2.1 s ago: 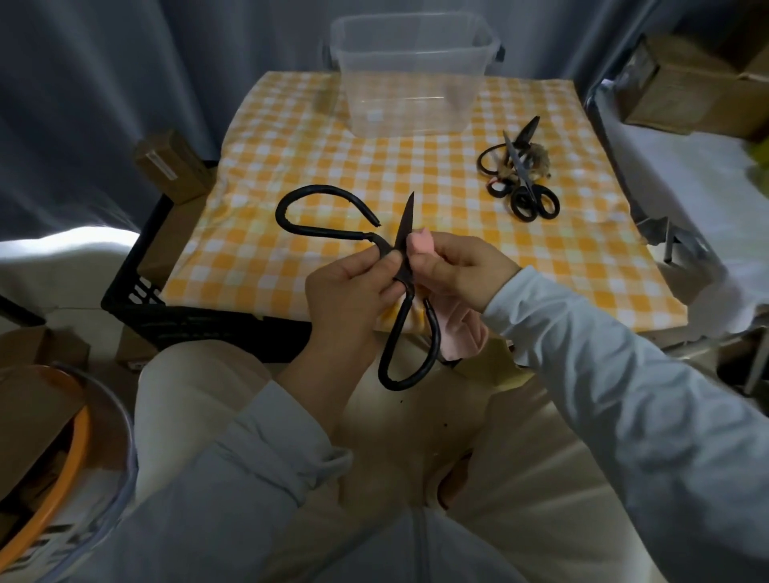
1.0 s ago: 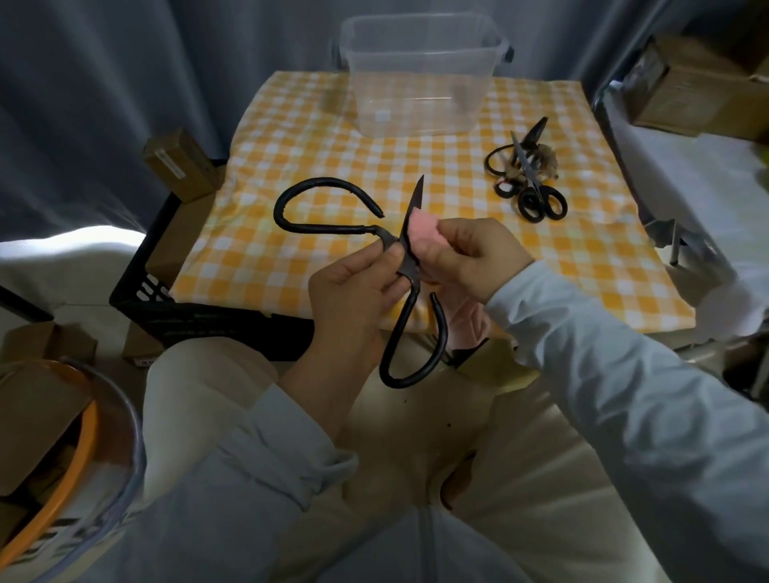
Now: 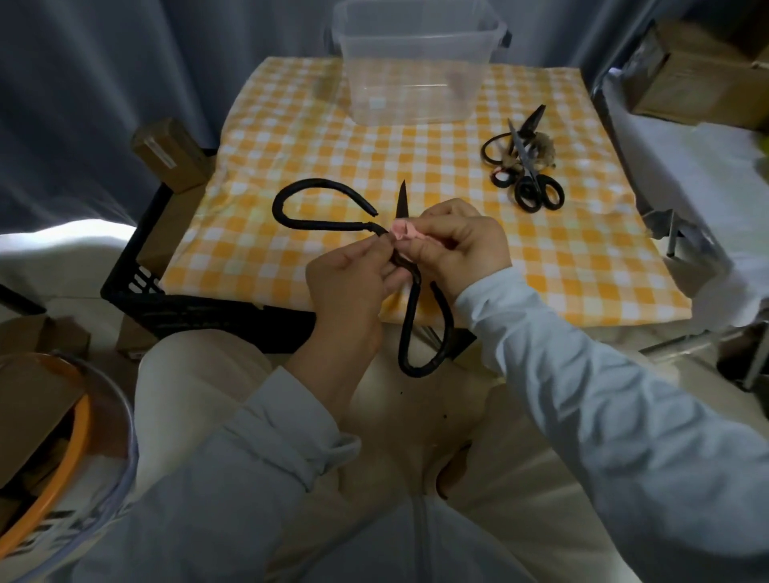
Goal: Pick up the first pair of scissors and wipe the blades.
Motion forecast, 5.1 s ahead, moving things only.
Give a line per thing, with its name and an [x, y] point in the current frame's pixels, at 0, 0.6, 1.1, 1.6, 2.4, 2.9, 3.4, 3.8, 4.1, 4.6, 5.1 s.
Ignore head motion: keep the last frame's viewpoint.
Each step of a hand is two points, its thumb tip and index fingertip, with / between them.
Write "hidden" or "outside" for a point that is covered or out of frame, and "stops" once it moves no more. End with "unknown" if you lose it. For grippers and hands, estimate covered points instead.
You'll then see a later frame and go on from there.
large black iron scissors: [400, 255] [397, 244] [390, 251] [392, 251] [384, 251] [388, 251] [393, 249] [382, 253] [386, 254] [386, 254] [392, 250]
pink wiping cloth: [407, 231] [413, 224] [388, 235] [395, 230] [378, 250] [390, 230] [394, 223] [376, 248] [383, 246] [385, 243] [464, 269]
left hand: [391, 238]/[397, 240] [379, 235]/[388, 235] [382, 233]/[391, 233] [377, 239]/[390, 239] [375, 239]/[385, 238] [377, 240]/[385, 239] [377, 239]/[388, 236] [377, 241]/[386, 238] [378, 242]/[389, 240] [375, 240]/[384, 238] [374, 240]/[375, 230]
right hand: [396, 236]/[396, 206] [393, 207]/[406, 208] [398, 224]/[390, 224] [400, 221]/[392, 218] [387, 247]/[382, 241] [394, 225]/[389, 222] [396, 218]/[395, 217] [385, 245]/[381, 240] [388, 242]/[385, 239] [394, 246]/[389, 243] [438, 198]/[432, 193]

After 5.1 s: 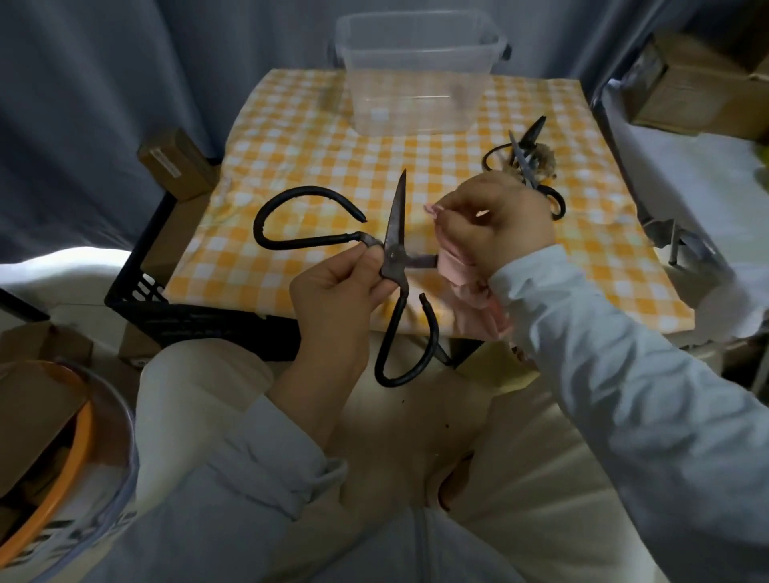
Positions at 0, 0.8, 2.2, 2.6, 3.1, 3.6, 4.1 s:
large black iron scissors: [394, 261] [385, 261] [413, 254] [380, 210] [368, 179] [382, 201] [349, 220]
pink wiping cloth: [466, 279] [478, 288] [476, 270] [495, 292] [448, 324] [497, 313] [461, 331]
left hand: [376, 251]/[377, 240] [366, 251]/[375, 244] [355, 205]/[335, 220] [290, 193]/[299, 233] [309, 218]/[334, 260] [264, 181]/[286, 200] [356, 233]/[361, 232]
right hand: [440, 209]/[434, 204] [442, 249]/[442, 248] [443, 227]/[451, 213] [448, 236]/[446, 249] [419, 230]/[414, 257] [460, 222]/[453, 248] [420, 256]/[412, 279]

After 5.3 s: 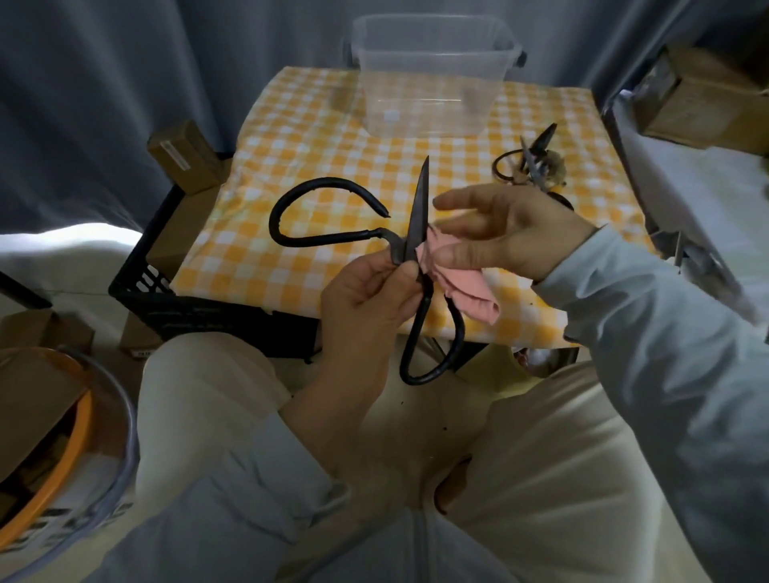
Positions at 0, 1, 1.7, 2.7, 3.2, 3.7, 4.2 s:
pink wiping cloth: [458, 275] [439, 269] [444, 278] [421, 268] [415, 269] [420, 275] [427, 269]
left hand: [412, 268]/[417, 259] [405, 266]/[406, 237] [412, 266]/[412, 234] [402, 261]/[408, 242] [405, 269]/[418, 251] [401, 267]/[406, 251] [390, 249]/[393, 243]
right hand: [441, 266]/[428, 217] [420, 244]/[421, 234] [419, 260]/[423, 257] [399, 248]/[420, 247] [399, 236]/[413, 230] [404, 234]/[444, 243] [404, 238]/[402, 245]

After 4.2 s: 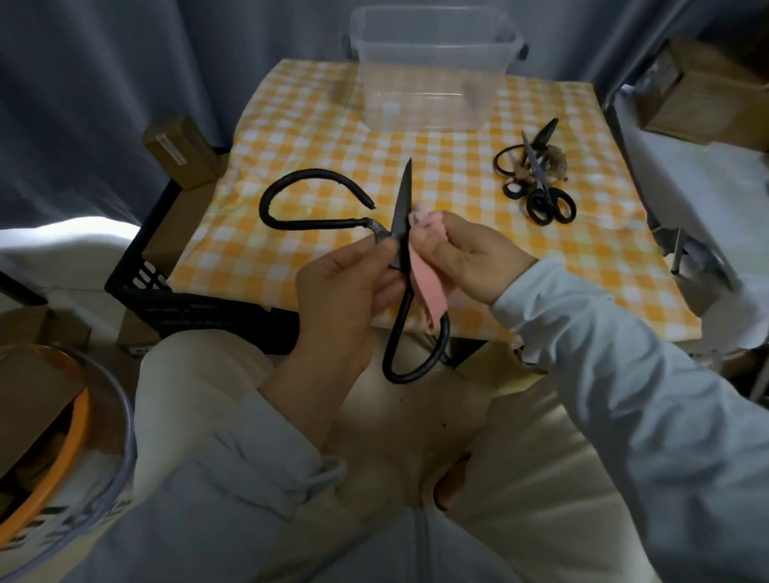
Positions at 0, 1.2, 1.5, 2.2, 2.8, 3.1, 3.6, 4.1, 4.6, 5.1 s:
large black iron scissors: [400, 246] [400, 241] [395, 238] [406, 239] [396, 241] [407, 242] [389, 243] [409, 248] [415, 259] [410, 253]
pink wiping cloth: [429, 266] [427, 242] [422, 253] [441, 253] [457, 267] [449, 260] [492, 219] [446, 265] [473, 290] [475, 293]
left hand: [391, 245]/[394, 238] [401, 254]/[403, 233] [393, 247]/[395, 231] [399, 250]/[402, 230] [387, 245]/[385, 224] [398, 248]/[399, 227] [379, 243]/[385, 223] [403, 254]/[406, 238] [411, 263]/[412, 250] [404, 260]/[400, 243]
right hand: [406, 233]/[403, 241] [405, 216]/[423, 222] [395, 240]/[402, 239] [411, 242]/[420, 239] [438, 267]/[443, 267] [420, 254]/[429, 256] [478, 214]/[479, 218] [414, 247]/[421, 241] [445, 279]/[449, 274] [446, 267]/[469, 278]

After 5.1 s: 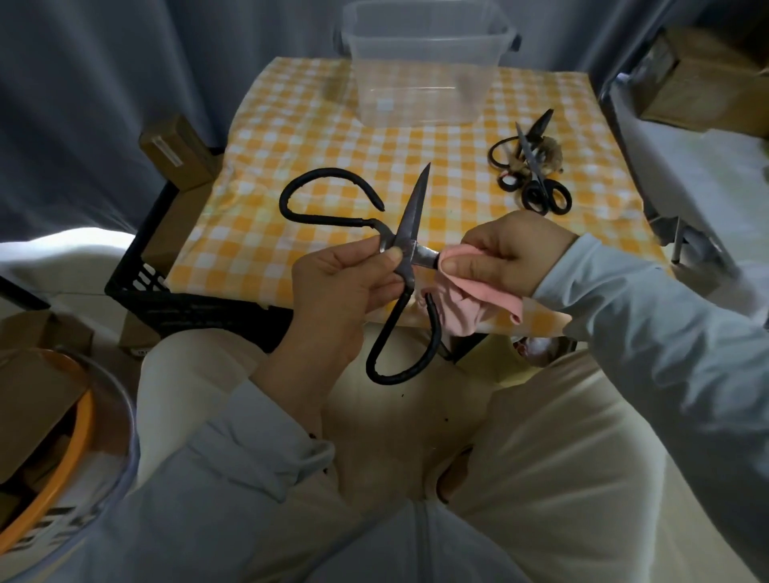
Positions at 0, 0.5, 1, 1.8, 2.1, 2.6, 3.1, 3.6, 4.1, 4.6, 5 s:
large black iron scissors: [404, 248] [398, 238] [412, 236] [415, 248] [422, 267] [417, 276] [421, 277] [412, 276] [414, 284] [414, 284] [405, 275]
pink wiping cloth: [470, 286] [471, 194] [423, 248] [432, 251] [443, 223] [431, 242] [434, 233] [454, 237] [433, 247] [439, 243] [446, 235]
left hand: [397, 255]/[393, 238] [391, 243]/[394, 225] [410, 252]/[404, 232] [416, 266]/[422, 236] [419, 278]/[406, 247] [414, 284]/[415, 256] [416, 286]/[423, 266] [405, 286]/[406, 274] [415, 288]/[415, 261] [413, 289]/[409, 256] [405, 284]/[406, 263]
right hand: [440, 260]/[464, 271] [493, 139]/[479, 175] [405, 254]/[405, 237] [423, 263]/[419, 245] [440, 209]/[433, 214] [422, 235]/[420, 243] [423, 219]/[425, 236] [446, 241]/[437, 222] [428, 216]/[423, 223] [434, 213]/[425, 201] [439, 200]/[434, 216]

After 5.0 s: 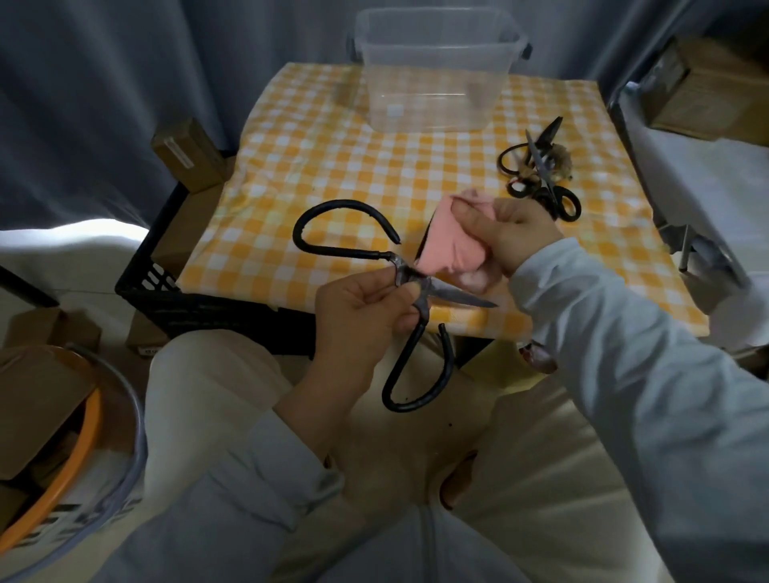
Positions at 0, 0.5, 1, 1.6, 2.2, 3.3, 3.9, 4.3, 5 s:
large black iron scissors: [416, 279] [415, 267] [423, 262] [423, 257] [422, 250] [417, 261] [425, 253] [403, 248] [429, 206]
pink wiping cloth: [457, 240] [459, 254] [462, 268] [452, 272] [439, 271] [457, 259] [462, 262] [488, 251] [507, 220]
left hand: [415, 288]/[416, 267] [414, 280]/[417, 256] [424, 276]/[427, 244] [425, 280]/[451, 261] [410, 262]/[429, 251] [402, 245]/[410, 247] [412, 237]/[417, 235] [383, 240]/[393, 236] [352, 217]/[367, 232]
right hand: [450, 206]/[445, 221] [443, 235]/[436, 222] [439, 264]/[436, 253] [418, 275]/[429, 251] [409, 265]/[429, 243] [433, 249]/[461, 263] [428, 244]/[436, 248] [462, 211]/[460, 234] [479, 200]/[482, 195]

